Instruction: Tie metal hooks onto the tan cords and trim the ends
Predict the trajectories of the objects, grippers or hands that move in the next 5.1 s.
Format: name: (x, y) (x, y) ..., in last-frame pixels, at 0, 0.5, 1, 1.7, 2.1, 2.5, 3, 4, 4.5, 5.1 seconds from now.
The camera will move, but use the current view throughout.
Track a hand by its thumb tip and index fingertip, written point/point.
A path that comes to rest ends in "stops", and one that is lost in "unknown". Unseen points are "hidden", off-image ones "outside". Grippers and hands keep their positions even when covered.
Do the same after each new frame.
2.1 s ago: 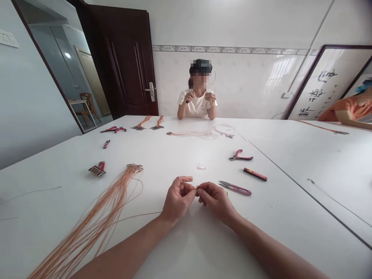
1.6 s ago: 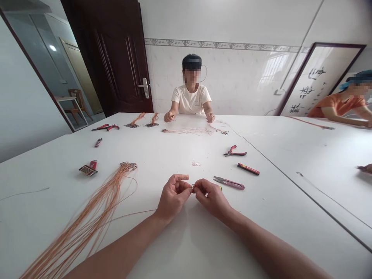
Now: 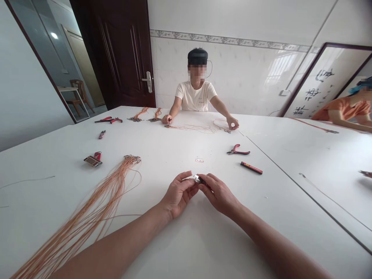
pink thread snips: (201, 180) (201, 181) (225, 171) (237, 179) stops
yellow and black lighter: (213, 183) (213, 183) (213, 183) (213, 180) (205, 180) (207, 186) (206, 185) (210, 182) stops
tan cord with metal hook: (194, 179) (195, 179) (193, 178) (194, 178) (194, 177) (196, 179) (197, 180) (208, 177) (271, 167) outside
left hand: (193, 181)/(191, 173) (194, 181)/(191, 173) (195, 182)/(192, 174) (194, 180)/(192, 174) (194, 180)/(191, 174) (197, 181)/(194, 176) (197, 182)/(194, 176) (201, 186)/(198, 180) (202, 189)/(201, 184) (202, 187)/(200, 181)
right hand: (201, 185)/(195, 179) (202, 185)/(196, 185) (221, 171)/(220, 172) (211, 173)/(208, 180) (207, 175)/(203, 186) (204, 176)/(209, 193) (206, 176)/(209, 191) (215, 170)/(214, 176) (313, 153)/(318, 156) outside

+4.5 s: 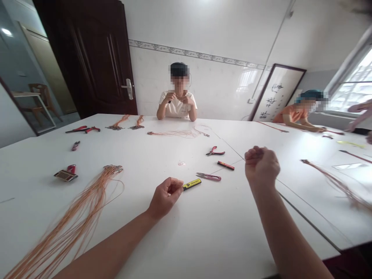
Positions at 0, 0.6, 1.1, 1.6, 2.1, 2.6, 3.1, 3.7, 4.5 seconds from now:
tan cord with metal hook: (232, 164) outside (269, 167) stops
left hand: (183, 189)/(183, 185) (184, 188)/(183, 182) (184, 187)/(183, 184) (183, 189)/(184, 186) (169, 181)/(171, 174) (122, 177)/(124, 167) (125, 173)/(124, 164) (120, 176)/(121, 166) (118, 164)/(114, 160)
right hand: (261, 150)/(264, 152) outside (267, 163)/(268, 165) (248, 162)/(247, 163) (187, 192)/(183, 193) (187, 195)/(183, 198) (188, 195)/(186, 200) stops

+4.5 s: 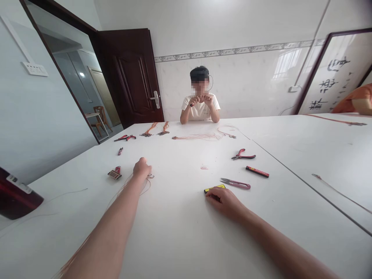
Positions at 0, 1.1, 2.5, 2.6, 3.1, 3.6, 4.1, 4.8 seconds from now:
tan cord with metal hook: hidden hidden (148, 168) (149, 168) (149, 168) (149, 168) (149, 167) (189, 171)
left hand: (149, 165)/(146, 161) (143, 167)/(143, 161) (149, 165)/(149, 162) (150, 167)/(150, 162) (151, 165)/(151, 163) (150, 166)/(149, 164) (149, 169)/(151, 164) (192, 174)/(191, 165)

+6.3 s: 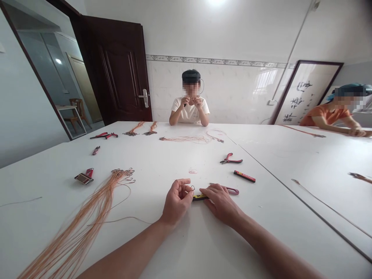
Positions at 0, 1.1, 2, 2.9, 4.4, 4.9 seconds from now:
yellow and black lighter: (201, 197) (212, 201) (221, 186) (207, 189) (210, 191) (204, 205)
tan cord with metal hook: (191, 188) (199, 200) (196, 193) (194, 189) (196, 192) (195, 191)
left hand: (194, 192)/(191, 182) (203, 206)/(203, 192) (198, 196)/(195, 186) (196, 193)/(191, 183) (198, 195)/(195, 185) (198, 196)/(195, 186)
right hand: (210, 201)/(199, 191) (211, 206)/(216, 206) (213, 189)/(218, 195) (207, 191)/(206, 197) (208, 189)/(213, 201) (220, 187)/(216, 185)

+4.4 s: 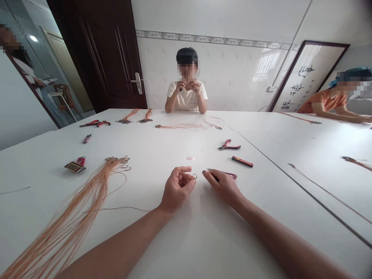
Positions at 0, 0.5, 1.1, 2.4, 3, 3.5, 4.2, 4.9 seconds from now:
pink thread snips: (229, 175) (229, 175) (210, 173) (211, 178) (212, 179) (210, 179) (204, 182) (208, 179)
yellow and black lighter: (208, 175) (205, 186) stops
left hand: (195, 180)/(191, 171) (195, 181)/(191, 172) (193, 185)/(190, 177) (193, 186)/(192, 181) (194, 185)/(192, 180) (194, 186)/(192, 180) (195, 181)/(193, 174) (196, 182)/(195, 174)
right hand: (205, 174)/(210, 186) (216, 173)/(213, 171) (212, 175)/(210, 172) (208, 180)/(208, 176) (208, 182)/(207, 177) (206, 182)/(206, 177) (200, 185)/(197, 180) (204, 181)/(204, 183)

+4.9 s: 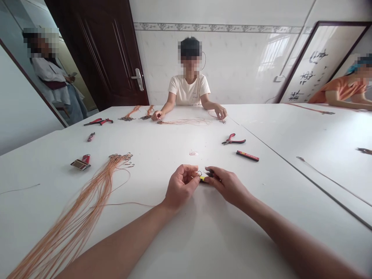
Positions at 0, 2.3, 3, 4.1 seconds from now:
pink thread snips: (212, 174) (237, 175) stops
yellow and black lighter: (205, 179) (205, 179) (205, 179) (211, 184)
tan cord with metal hook: (198, 174) outside hidden hidden
left hand: (199, 177)/(197, 170) (214, 189)/(211, 183) (209, 189)/(212, 185) (134, 163)/(134, 159)
right hand: (207, 176)/(207, 178) outside (300, 151)/(298, 153) (203, 181)/(200, 183)

